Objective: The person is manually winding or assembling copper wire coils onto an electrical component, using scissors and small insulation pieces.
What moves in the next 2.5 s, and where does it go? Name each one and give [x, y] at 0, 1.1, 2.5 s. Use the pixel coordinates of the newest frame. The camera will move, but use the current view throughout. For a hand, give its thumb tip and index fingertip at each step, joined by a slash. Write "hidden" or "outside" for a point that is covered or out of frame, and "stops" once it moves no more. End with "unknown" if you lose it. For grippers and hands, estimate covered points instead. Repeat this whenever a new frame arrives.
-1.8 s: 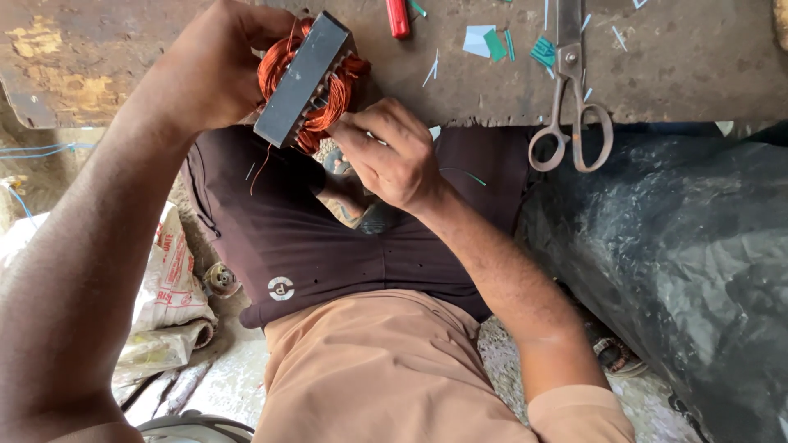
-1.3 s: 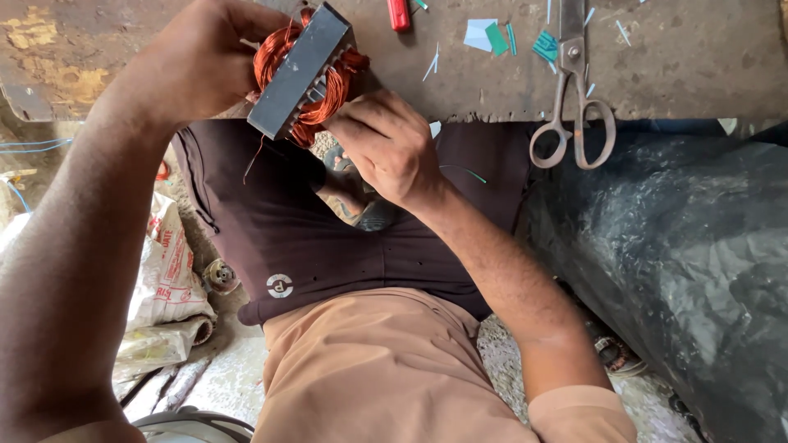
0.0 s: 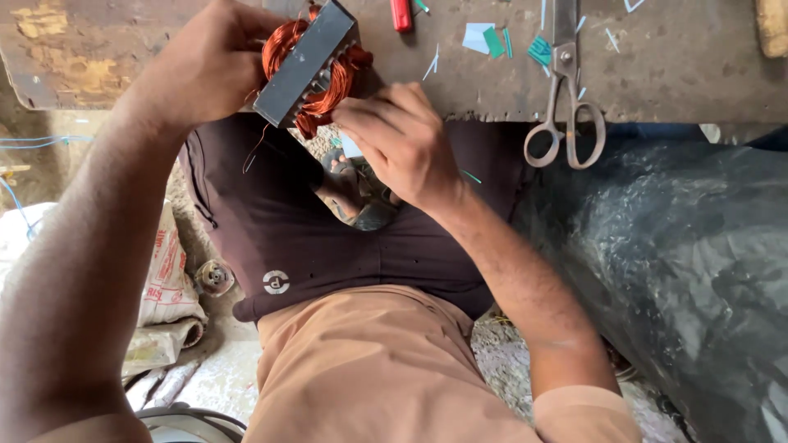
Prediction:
motor stator with copper windings: [308, 66] [307, 67] [325, 58]
left hand: [298, 53]/[315, 38] [309, 64]/[320, 38] [374, 52]/[322, 37]

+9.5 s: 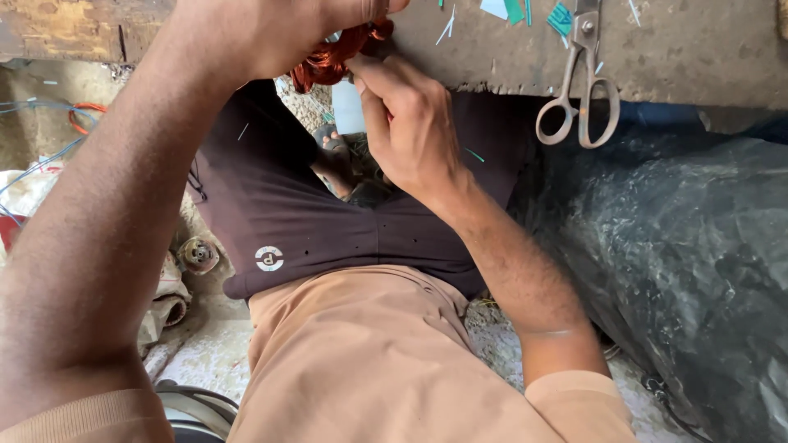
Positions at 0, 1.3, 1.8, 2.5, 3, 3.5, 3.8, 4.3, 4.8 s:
motor stator with copper windings: hidden [337, 48] [340, 32] [346, 1] [335, 13] [313, 18] [325, 31] [313, 6] outside
right hand: [369, 81]/[351, 54] [364, 96]/[344, 62] [406, 109]/[388, 74] [323, 91]/[312, 63] [333, 92]/[319, 77] [361, 90]/[356, 79] [394, 66]/[397, 11] [355, 112]/[347, 99] [330, 77]/[314, 65]

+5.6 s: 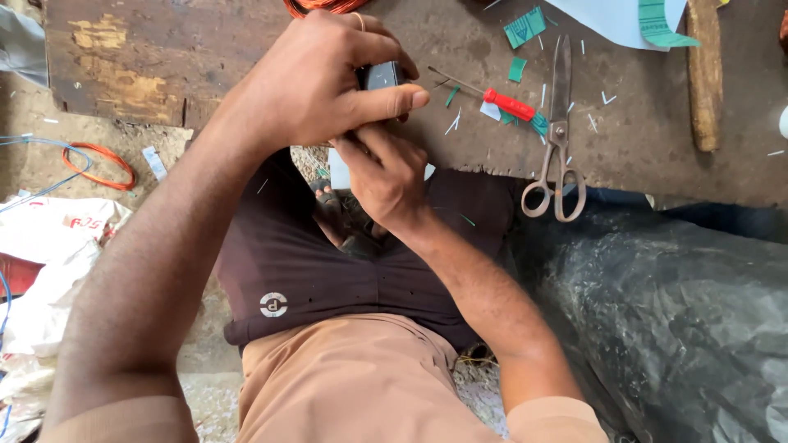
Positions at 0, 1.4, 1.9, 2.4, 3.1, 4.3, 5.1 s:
motor stator with copper windings: [382, 86] [377, 89] [380, 88] [374, 121] [379, 129] [379, 169] [380, 96]
red-handled screwdriver: [495, 98] [495, 98] [495, 98] [495, 98] [495, 98] [495, 98] [345, 290]
left hand: [418, 105]/[401, 75] [415, 103]/[397, 26] [420, 115]/[407, 23] [375, 175]/[344, 66] [369, 174]/[355, 125] [349, 158]/[365, 115] [395, 82]/[381, 32]
right hand: [343, 140]/[333, 129] [385, 119]/[409, 124] [397, 154]/[397, 131] [369, 181]/[385, 150] [381, 184]/[401, 142] [467, 109]/[432, 93] [351, 279]/[337, 263]

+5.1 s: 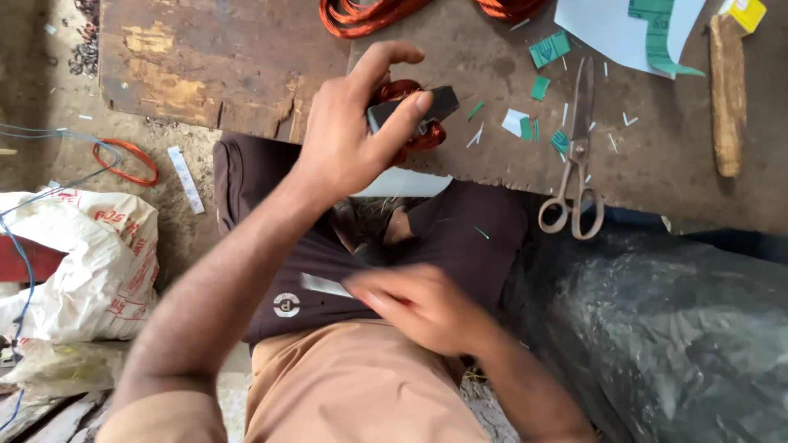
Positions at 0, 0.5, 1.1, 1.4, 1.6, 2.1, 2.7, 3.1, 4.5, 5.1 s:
motor stator with copper windings: [410, 114] [412, 111] [406, 111] [416, 116] [417, 115] [421, 117] [422, 116] [420, 117] [413, 109] [441, 114]
red-handled screwdriver: [363, 295] [383, 270] [404, 243] [419, 205] [417, 213] [412, 210] [402, 207] [401, 200] hidden [423, 205]
left hand: [425, 103]/[415, 56] [429, 90]/[416, 49] [415, 85]/[411, 65] [430, 104]/[414, 89] [434, 109]/[413, 94] [436, 113]/[416, 95] [435, 113]/[416, 95] [434, 112]/[414, 96] [418, 55]/[422, 62] [477, 99]/[465, 64]
right hand: [370, 285]/[358, 269] [244, 244]/[255, 246] [397, 249]/[388, 224] [418, 205]/[417, 177] [413, 211]/[410, 181] [412, 211]/[410, 179] [402, 209]/[397, 178] [400, 191]/[394, 158] [331, 216]/[374, 235] [442, 245]/[436, 261]

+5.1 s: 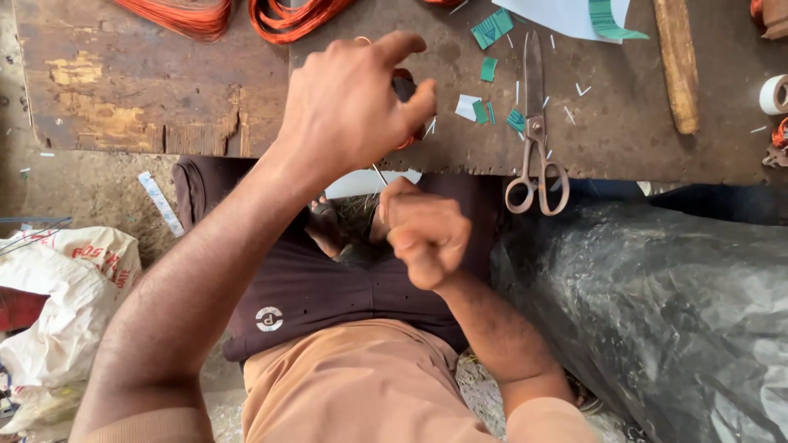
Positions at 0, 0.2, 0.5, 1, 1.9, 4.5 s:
motor stator with copper windings: [396, 101] [399, 103] [397, 103] [398, 104] [399, 108] [463, 134]
red-handled screwdriver: [392, 194] [397, 196] [394, 194] [392, 188] [380, 168] [549, 116]
loose copper wire coil: [179, 17] [179, 17] [179, 17] [179, 17] [179, 17] [506, 76]
left hand: [428, 80]/[413, 46] [431, 86]/[404, 67] [421, 85]/[392, 64] [416, 89]/[397, 76] [418, 98]/[416, 79] outside
right hand: [410, 233]/[412, 249] [424, 241]/[419, 257] [355, 253]/[397, 260] [355, 238]/[393, 253] [308, 227]/[357, 225] [562, 147]/[626, 52]

